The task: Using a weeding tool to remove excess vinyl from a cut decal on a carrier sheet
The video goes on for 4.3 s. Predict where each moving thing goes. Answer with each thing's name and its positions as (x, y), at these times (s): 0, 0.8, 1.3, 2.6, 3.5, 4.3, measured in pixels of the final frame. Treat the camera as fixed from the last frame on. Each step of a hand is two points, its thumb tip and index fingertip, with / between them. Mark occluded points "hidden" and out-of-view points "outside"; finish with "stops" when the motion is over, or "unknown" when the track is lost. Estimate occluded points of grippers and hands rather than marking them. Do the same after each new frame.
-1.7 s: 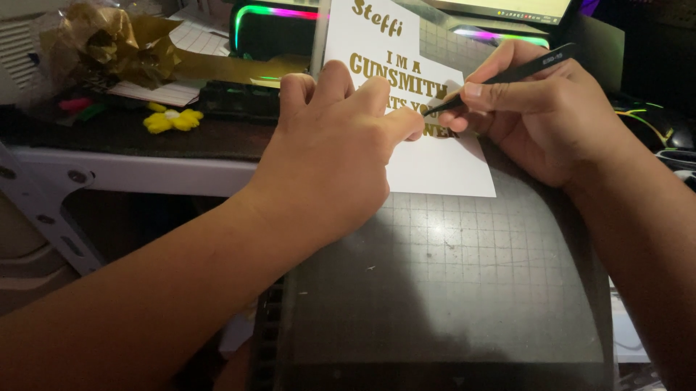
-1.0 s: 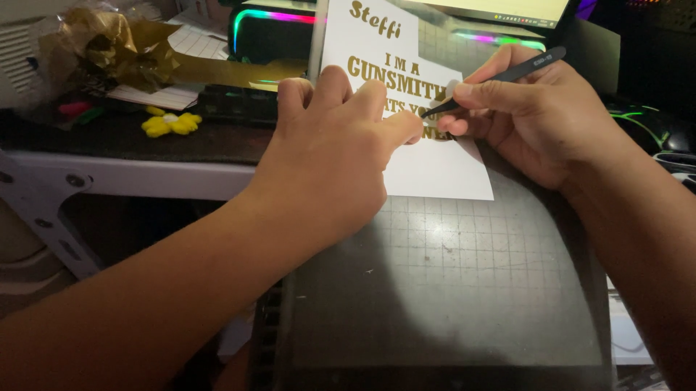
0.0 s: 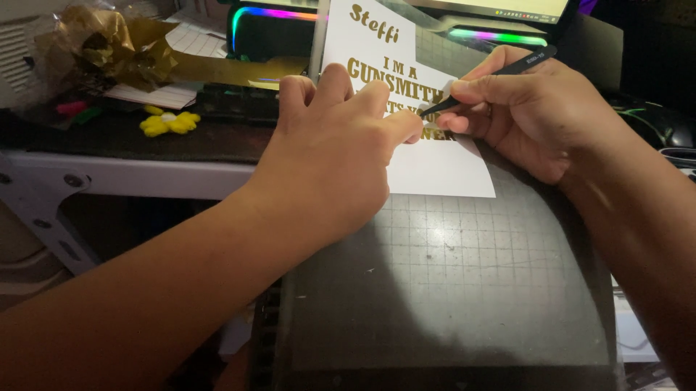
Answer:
black curved tweezers: (493, 79) (496, 77) (512, 66) (526, 71) (594, 34) (509, 161)
left hand: (353, 157)/(406, 146) (353, 158)/(406, 145) (347, 163)/(399, 153) (350, 153)/(408, 138) (334, 167)/(397, 145) (347, 156)/(400, 135)
right hand: (457, 87)/(476, 87) (457, 93)/(472, 84) (477, 67)/(524, 65) (464, 81)/(498, 87) (534, 19)/(560, 32) (453, 118)/(492, 149)

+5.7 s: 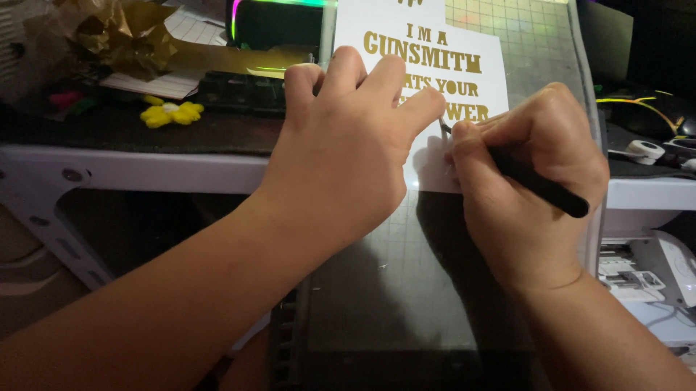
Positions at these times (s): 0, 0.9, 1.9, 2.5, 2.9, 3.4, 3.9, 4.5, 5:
black curved tweezers: (518, 172) (532, 161) (532, 159) (519, 168) (514, 167) (512, 169) (526, 167) (527, 159) (507, 167)
right hand: (468, 122)/(491, 157) (474, 116)/(506, 151) (469, 117)/(504, 146) (465, 124)/(489, 158) (459, 122)/(488, 163) (458, 123)/(487, 164) (467, 115)/(498, 153) (460, 110)/(504, 143) (459, 122)/(489, 157)

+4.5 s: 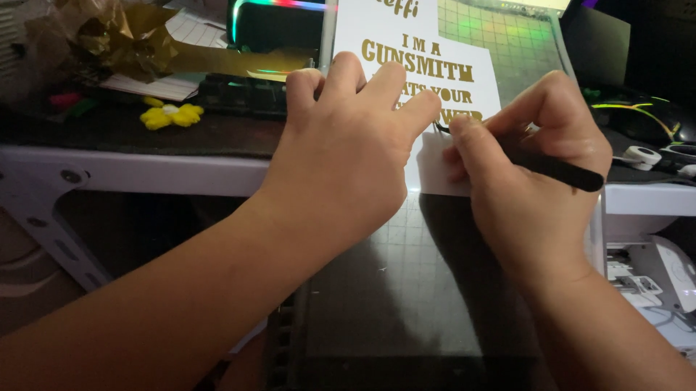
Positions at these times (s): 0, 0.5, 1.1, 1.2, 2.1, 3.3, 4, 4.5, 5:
black curved tweezers: (521, 159) (502, 166) (500, 168) (501, 168) (508, 166) (508, 168) (515, 166) (517, 163) (523, 164)
right hand: (457, 112)/(499, 143) (455, 125)/(484, 156) (455, 127)/(481, 161) (455, 127)/(481, 161) (460, 121)/(484, 154) (461, 122)/(482, 154) (462, 120)/(489, 150) (459, 120)/(494, 149) (466, 116)/(497, 152)

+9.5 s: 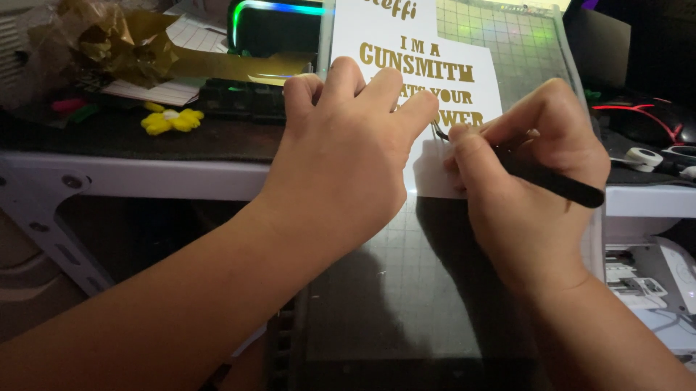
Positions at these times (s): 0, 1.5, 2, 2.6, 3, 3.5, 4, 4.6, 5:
black curved tweezers: (520, 169) (550, 84) (582, 59) (538, 22) (556, 18) (560, 17) (553, 17) (565, 18) (566, 22)
clear cutting mat with gold-lettered white decal sheet: (438, 176) (440, 179) (454, 182) (448, 185) (442, 172) (440, 172) (436, 172) (439, 171) (436, 176)
left hand: (362, 151)/(411, 128) (365, 130)/(397, 65) (372, 64)/(372, 57) (362, 57)/(362, 57) (397, 5)/(411, 16) (394, 53)/(367, 7) (407, 72)/(359, 9) (403, 45)/(391, 23) (388, 49)/(388, 31)
right hand: (465, 125)/(495, 154) (568, 89)/(586, 92) (608, 64)/(619, 71) (495, 43)/(528, 12) (528, 23)/(544, 10) (528, 25)/(548, 5) (519, 27)/(535, 11) (531, 25)/(548, 9) (544, 22)/(557, 9)

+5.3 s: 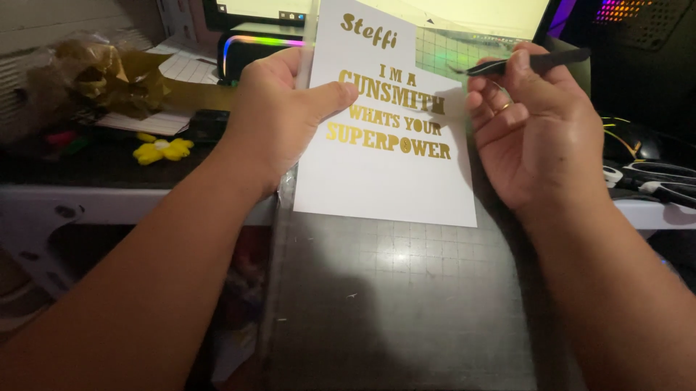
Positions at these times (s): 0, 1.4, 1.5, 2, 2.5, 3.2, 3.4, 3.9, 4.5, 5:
black curved tweezers: (522, 64) (398, 53) stops
left hand: (354, 93)/(355, 69) (351, 96)/(348, 67) (351, 96)/(349, 66) (350, 98)/(349, 67) (351, 98)/(350, 67) (349, 99)/(344, 59) (349, 96)/(323, 40) (349, 100)/(343, 50) (350, 100)/(343, 49) (346, 98)/(360, 74)
right hand: (512, 53)/(519, 56) (397, 29)/(406, 35) (399, 30)/(411, 36) (398, 29)/(407, 38) (401, 28)/(406, 47) (401, 31)/(405, 45) (402, 32)/(405, 43) (404, 27)/(410, 39) (398, 31)/(408, 40) (399, 32)/(409, 46)

